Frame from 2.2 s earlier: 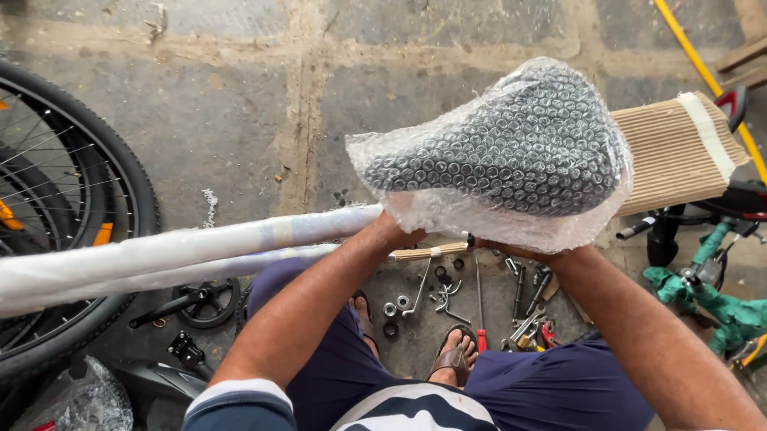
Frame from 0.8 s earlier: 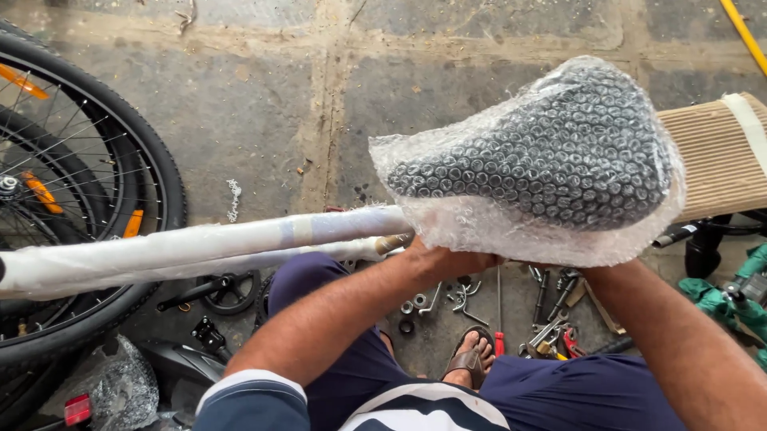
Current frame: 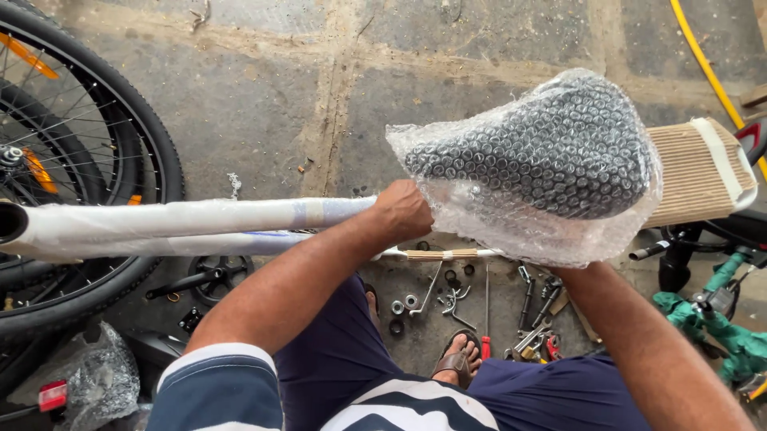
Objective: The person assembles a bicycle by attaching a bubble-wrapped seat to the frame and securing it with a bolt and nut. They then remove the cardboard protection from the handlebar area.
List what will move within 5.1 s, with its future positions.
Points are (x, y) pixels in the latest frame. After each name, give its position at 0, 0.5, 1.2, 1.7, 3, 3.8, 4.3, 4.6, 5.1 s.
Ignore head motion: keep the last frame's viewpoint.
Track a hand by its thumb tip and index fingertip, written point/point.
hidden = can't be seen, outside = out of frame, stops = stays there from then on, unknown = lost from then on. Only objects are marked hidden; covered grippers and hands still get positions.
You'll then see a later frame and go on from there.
white wrapped bicycle frame with bubble-wrapped saddle: (360, 212) (367, 216) (362, 215) (358, 208) (380, 203) (378, 223) (383, 213) (376, 208) (342, 213)
left hand: (417, 223)/(409, 223) (439, 215)/(445, 206) (458, 228)/(458, 217) (447, 213)/(449, 209) (502, 204)/(505, 183) (493, 234)/(500, 215) (491, 222)/(499, 203) (493, 212)/(499, 194) (457, 209)/(461, 192)
right hand: (500, 212)/(499, 195) (486, 225)/(486, 208) (471, 227)/(472, 213) (472, 219)/(476, 206) (470, 282)/(467, 264) (382, 118)/(404, 122) (424, 161)/(449, 153) (489, 297)/(500, 286) (519, 317)/(526, 313)

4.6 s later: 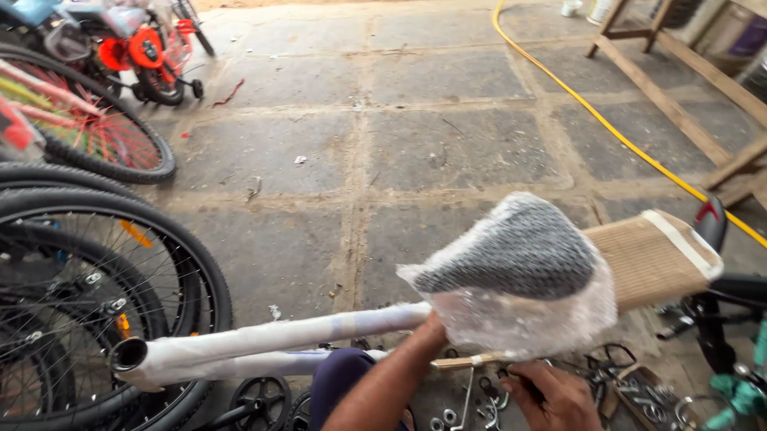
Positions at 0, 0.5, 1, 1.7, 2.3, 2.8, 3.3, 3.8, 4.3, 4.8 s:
white wrapped bicycle frame with bubble-wrapped saddle: (401, 317) (373, 323) (341, 330) (346, 332) (399, 325) (396, 335) (414, 350) (437, 369) (458, 361) (445, 352)
left hand: (501, 307)/(503, 291) (470, 309)/(470, 294) (421, 319)/(420, 303) (429, 325)/(426, 310) (301, 346)/(272, 317) (299, 396)/(261, 370) outside outside outside outside
right hand: (510, 379)/(517, 367) (557, 410)/(564, 406) outside/(551, 427) outside (625, 339)/(598, 328) (563, 255)/(548, 245) unknown

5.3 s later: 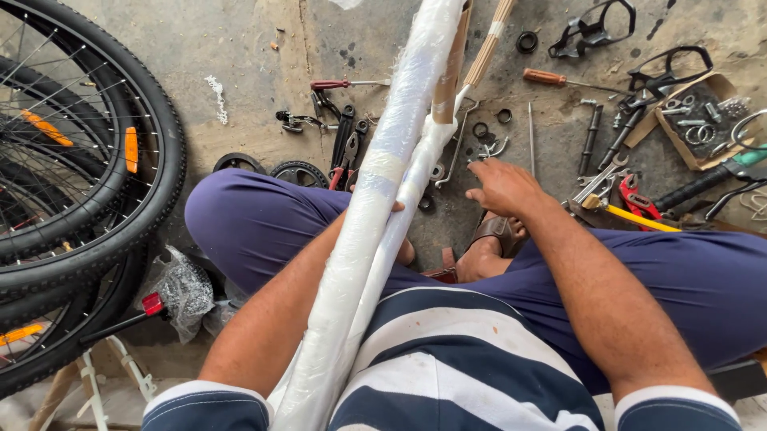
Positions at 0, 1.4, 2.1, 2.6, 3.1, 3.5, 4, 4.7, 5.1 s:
white wrapped bicycle frame with bubble-wrapped saddle: (410, 96) (393, 110) (399, 89) (413, 101) (414, 112) (412, 110) (409, 109) (406, 91) (336, 103)
left hand: (397, 196)/(398, 207) (423, 169)/(416, 174) (423, 169)/(414, 174) (413, 155)/(406, 151) (413, 152)/(398, 129) (410, 158)/(395, 144) (413, 170)/(389, 150) (392, 187)/(379, 163) (384, 195)/(388, 193)
right hand: (469, 195)/(471, 166) (512, 167)/(527, 150) (490, 194)/(500, 175) (457, 189)/(463, 169) (428, 194)/(426, 162) (429, 200)/(415, 159) (430, 201)/(415, 159) (433, 206)/(417, 160) (440, 192)/(439, 184)

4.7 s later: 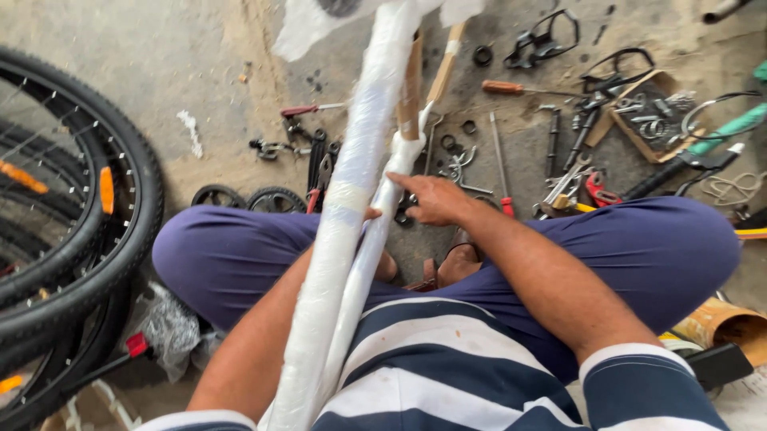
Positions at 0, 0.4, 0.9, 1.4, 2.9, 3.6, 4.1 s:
white wrapped bicycle frame with bubble-wrapped saddle: (373, 108) (306, 125) (288, 86) (290, 104) (406, 107) (409, 120) (413, 123)
long thin metal hex key: hidden hidden (544, 250) (544, 250) (462, 127) hidden hidden
left hand: (368, 199)/(354, 178) (361, 208)/(366, 206) (351, 212)/(356, 221) (355, 209)/(357, 223) (387, 202)/(389, 201) (390, 212)/(391, 212) (389, 213)/(393, 214)
right hand: (408, 214)/(388, 171) (409, 199)/(408, 192) (658, 281)/(666, 276) (530, 267)/(536, 265) (460, 144)/(458, 138) (396, 153)/(400, 143) (370, 176)/(376, 160)

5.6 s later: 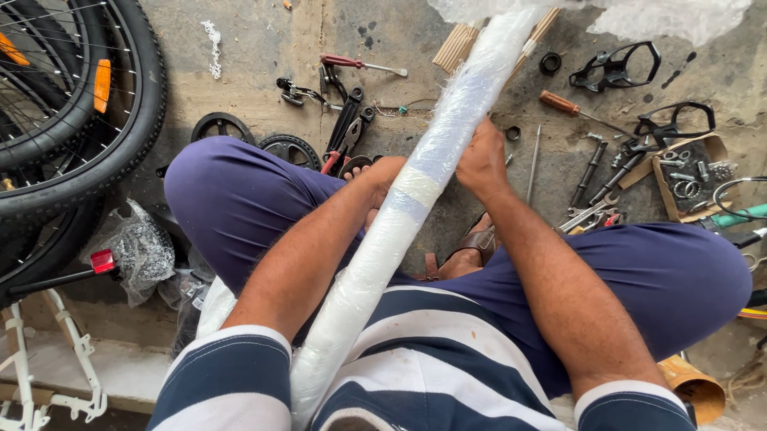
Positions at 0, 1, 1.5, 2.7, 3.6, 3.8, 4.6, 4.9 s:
white wrapped bicycle frame with bubble-wrapped saddle: (461, 110) (458, 107) (466, 102) (457, 113) (459, 120) (443, 132) (392, 187) (391, 190)
left hand: (417, 160)/(423, 171) (421, 69)/(427, 62) (494, 109)/(459, 59) (490, 111)/(454, 72) (494, 108)/(470, 85) (470, 118)/(448, 84) (383, 158)/(413, 141) (378, 167)/(408, 152)
right hand: (441, 130)/(446, 125) (422, 141)/(429, 136) (409, 159)/(425, 143) (464, 173)/(463, 173) (532, 152)/(538, 152) (575, 139)/(580, 140) (610, 132)/(614, 134) (622, 133)/(626, 138)

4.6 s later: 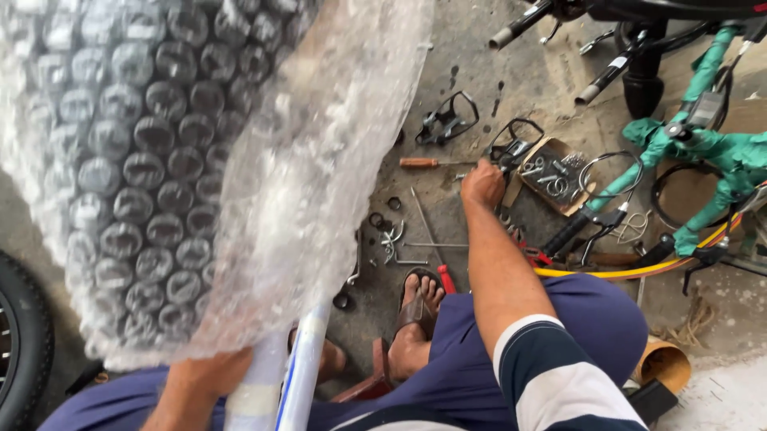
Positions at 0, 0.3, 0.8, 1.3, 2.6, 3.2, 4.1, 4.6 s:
white wrapped bicycle frame with bubble-wrapped saddle: (264, 365) (265, 367) (266, 366) (268, 347) (278, 281) (278, 281) (278, 281) (304, 241)
black bottle cage: (514, 141) (514, 141) (532, 127) (507, 153) (358, 363) (366, 370) (350, 303) hidden
left hand: (253, 328)/(276, 297) (253, 337)/(276, 307) (249, 343)/(274, 315) (259, 306)/(278, 280) (366, 288)/(380, 272) (382, 302)/(390, 295) (374, 283)/(347, 243) (311, 287)/(299, 258)
right hand: (474, 165)/(479, 165) (484, 163)/(489, 164) (501, 156)/(501, 157) (483, 166)/(485, 173) (378, 325)/(376, 320) (383, 321)/(384, 327) (364, 260)/(367, 249) (312, 275)/(312, 266)

